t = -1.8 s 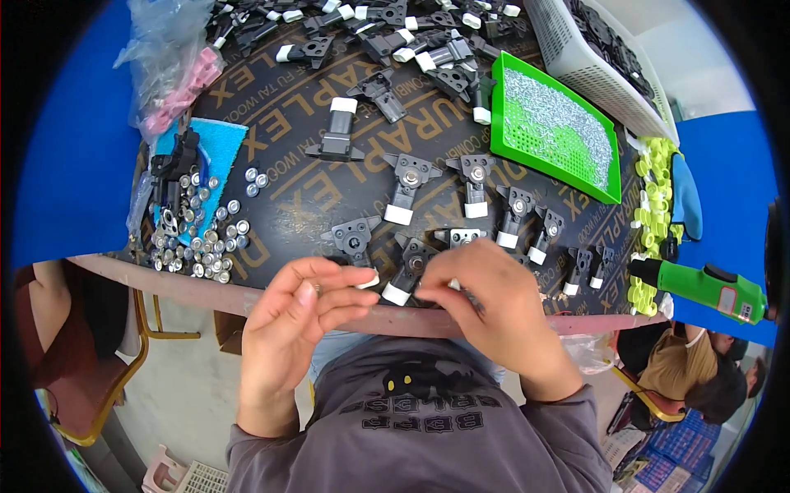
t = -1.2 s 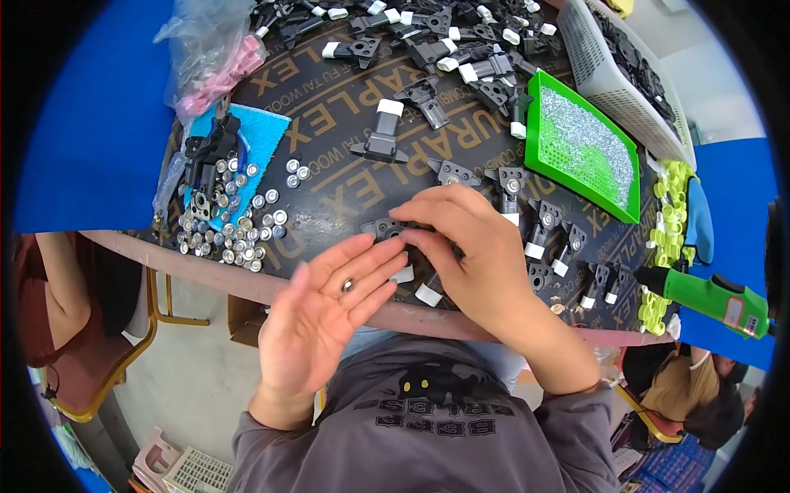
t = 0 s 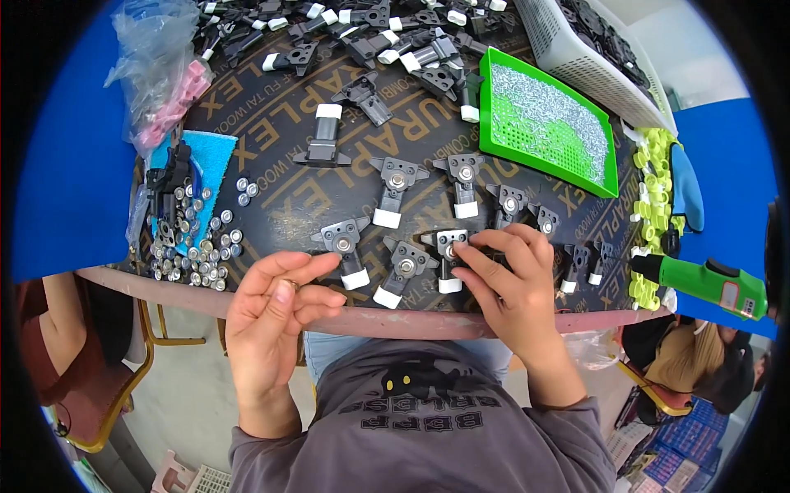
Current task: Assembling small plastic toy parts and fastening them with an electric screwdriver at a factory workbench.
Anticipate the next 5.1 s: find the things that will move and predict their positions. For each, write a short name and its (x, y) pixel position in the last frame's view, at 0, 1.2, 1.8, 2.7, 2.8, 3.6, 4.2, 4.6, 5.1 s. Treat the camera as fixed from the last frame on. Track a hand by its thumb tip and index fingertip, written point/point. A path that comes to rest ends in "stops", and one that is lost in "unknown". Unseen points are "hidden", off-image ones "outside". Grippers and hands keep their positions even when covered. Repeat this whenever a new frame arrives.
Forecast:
small silver metal bushing: hidden hidden hidden hidden hidden (488, 330) (513, 277) (498, 272) (503, 273)
left hand: (278, 282)/(297, 251) (273, 282)/(284, 257) (294, 292)/(300, 279) (336, 298)/(328, 286) (343, 302)/(335, 289) (468, 346)/(471, 328) (476, 332)/(475, 320) (469, 331)/(468, 321) (439, 283)/(446, 256)
right hand: (463, 273)/(464, 247) (362, 261)/(349, 240) (358, 252)/(358, 243) (382, 273)/(375, 245) (386, 282)/(380, 255) (486, 335)/(499, 323) (510, 291)/(518, 279) (501, 285)/(509, 271) (572, 283)/(574, 284)

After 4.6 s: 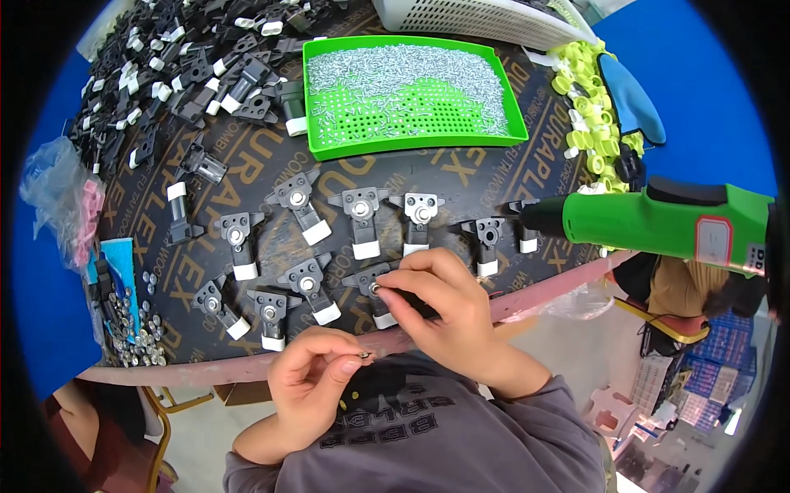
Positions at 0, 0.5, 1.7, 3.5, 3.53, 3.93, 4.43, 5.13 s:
small silver metal bushing: (365, 356) hidden hidden (487, 241) stops
left hand: (355, 358)/(352, 349) (308, 318)/(293, 295) (155, 327)/(147, 319) (124, 330)/(116, 321) (124, 328)/(116, 320) (133, 329)/(124, 317) (125, 312)/(118, 304) (174, 136)/(172, 117)
right hand: (391, 296)/(389, 281) (488, 266)/(492, 266) (504, 241)/(510, 245) (524, 257)/(540, 241) (536, 246)/(552, 233) (529, 221)/(537, 205) (523, 223)/(533, 214) (535, 223)/(538, 213)

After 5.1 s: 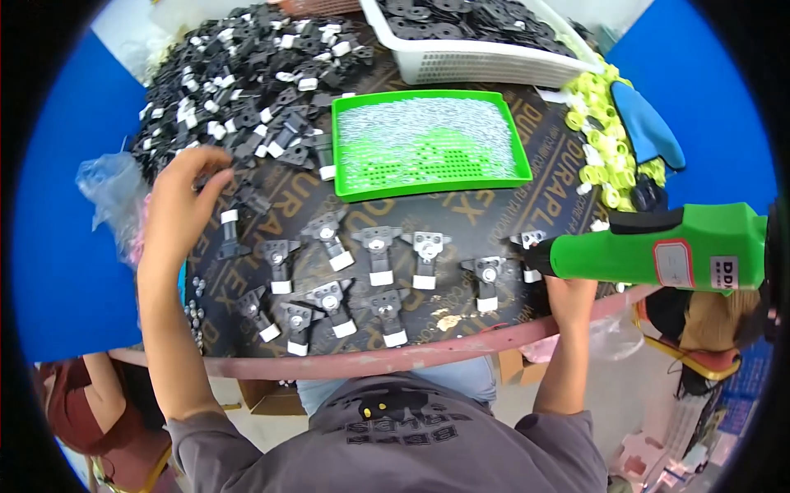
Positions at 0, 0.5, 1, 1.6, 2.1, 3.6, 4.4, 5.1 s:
black plastic disc: hidden hidden hidden hidden hidden (520, 305) (516, 333) (530, 270)
black plastic disc: hidden hidden hidden hidden hidden (452, 301) (490, 327) (491, 329)
black plastic disc: hidden hidden hidden hidden hidden (428, 325) (470, 348) (471, 347)
left hand: (222, 175)/(220, 160) (257, 121)/(263, 92) (446, 34)/outside (515, 42)/(525, 30) outside (456, 306)/(463, 299) (502, 337)/(498, 333) (497, 336)/(498, 334)
right hand: (543, 258)/(545, 247) (539, 239)/(550, 229) (544, 242)/(553, 238) (539, 246)/(544, 242) (536, 244)/(541, 234) (530, 310)/(532, 298) (524, 334)/(528, 312) (533, 290)/(538, 250)

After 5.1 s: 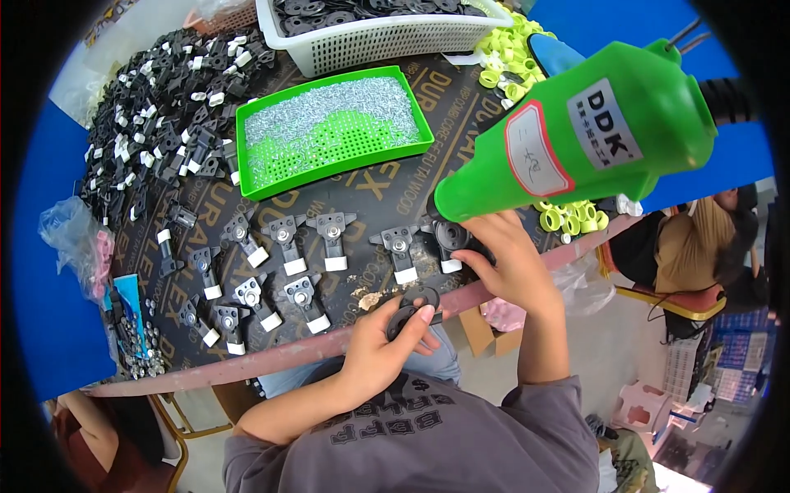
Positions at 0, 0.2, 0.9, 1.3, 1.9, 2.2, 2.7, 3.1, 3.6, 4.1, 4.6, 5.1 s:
black plastic disc: (420, 302) (422, 303) (419, 289) (397, 312) (402, 247) (401, 244) stops
black plastic disc: (402, 323) (403, 324) (368, 329) (363, 333) (347, 345) (335, 346) (310, 319) (293, 333) (207, 344) (232, 352) (244, 337) (259, 319)
black plastic bracket without white cap: hidden hidden (405, 324) (394, 328) (377, 335) (370, 329) (345, 289) (323, 308) (246, 312) (246, 309) (126, 279) (126, 280)
left hand: (425, 308)/(432, 306) (428, 312)/(436, 311) (392, 317)/(407, 304) (388, 326)/(385, 329) (373, 340)/(382, 324) (359, 339)/(377, 317) (321, 311)/(333, 261) (311, 330)/(314, 289) (215, 333)/(222, 306) (247, 336)/(250, 340) (127, 281)/(123, 292) (279, 333)/(242, 281)
right hand: (462, 255)/(456, 212) (461, 257)/(454, 221) (434, 277)/(435, 276) (415, 336)/(404, 289) (420, 270)/(397, 226) (423, 265)/(394, 224) (373, 292)/(370, 266) (339, 313)/(341, 293) (282, 340)/(265, 334) (281, 350)/(262, 348) (275, 340)/(255, 339) (271, 348)/(250, 332)

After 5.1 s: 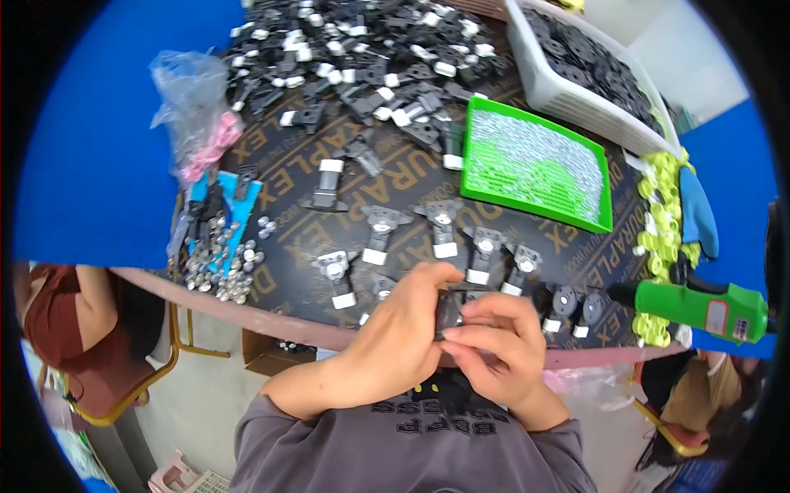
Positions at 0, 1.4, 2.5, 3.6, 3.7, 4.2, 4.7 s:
black plastic disc: (447, 314) (535, 265) (520, 291) (523, 269) (526, 266) stops
left hand: (442, 330)/(451, 272) (374, 261)/(365, 246) (310, 232)/(308, 219) (434, 242)/(458, 215) (461, 212)/(491, 182) (562, 78)/(575, 54) (553, 32)/(549, 21)
right hand: (445, 345)/(450, 328) (525, 287)/(545, 247) (500, 313)/(527, 273) (508, 288)/(521, 261) (508, 287)/(522, 260) (512, 296)/(526, 287) (507, 298)/(519, 292)

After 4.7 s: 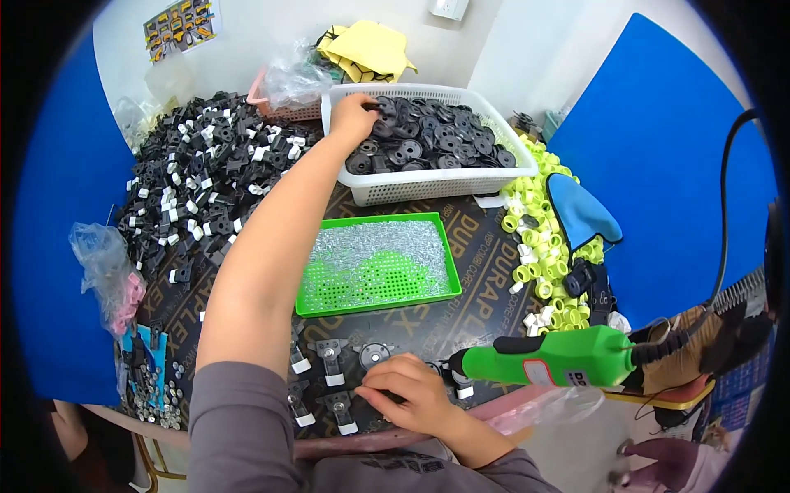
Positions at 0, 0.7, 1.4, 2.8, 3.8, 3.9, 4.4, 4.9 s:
black plastic disc: hidden hidden (284, 364) (342, 333) (339, 353) (339, 354) (308, 351) hidden
black plastic disc: hidden hidden hidden (222, 337) (230, 351) (230, 351) (247, 354) (279, 329)
black plastic disc: hidden hidden (287, 347) (231, 319) (239, 333) (239, 333) (249, 337) (240, 326)
black plastic disc: hidden (323, 295) (279, 395) (218, 370) (222, 378) (222, 378) (234, 383) (233, 378)
left hand: (376, 114)/(372, 104) (346, 262)/(361, 246) (282, 359)/(291, 343) (215, 330)/(232, 311) (224, 341)/(244, 326) (225, 342)/(245, 327) (244, 346)/(256, 330) (245, 340)/(250, 317)
right hand: (362, 392)/(367, 386) (385, 369)/(395, 357) (305, 399)/(286, 389) (343, 349)/(334, 325) (339, 376)/(338, 337) (339, 376)/(338, 336) (307, 379)/(311, 331) (287, 332)/(288, 316)

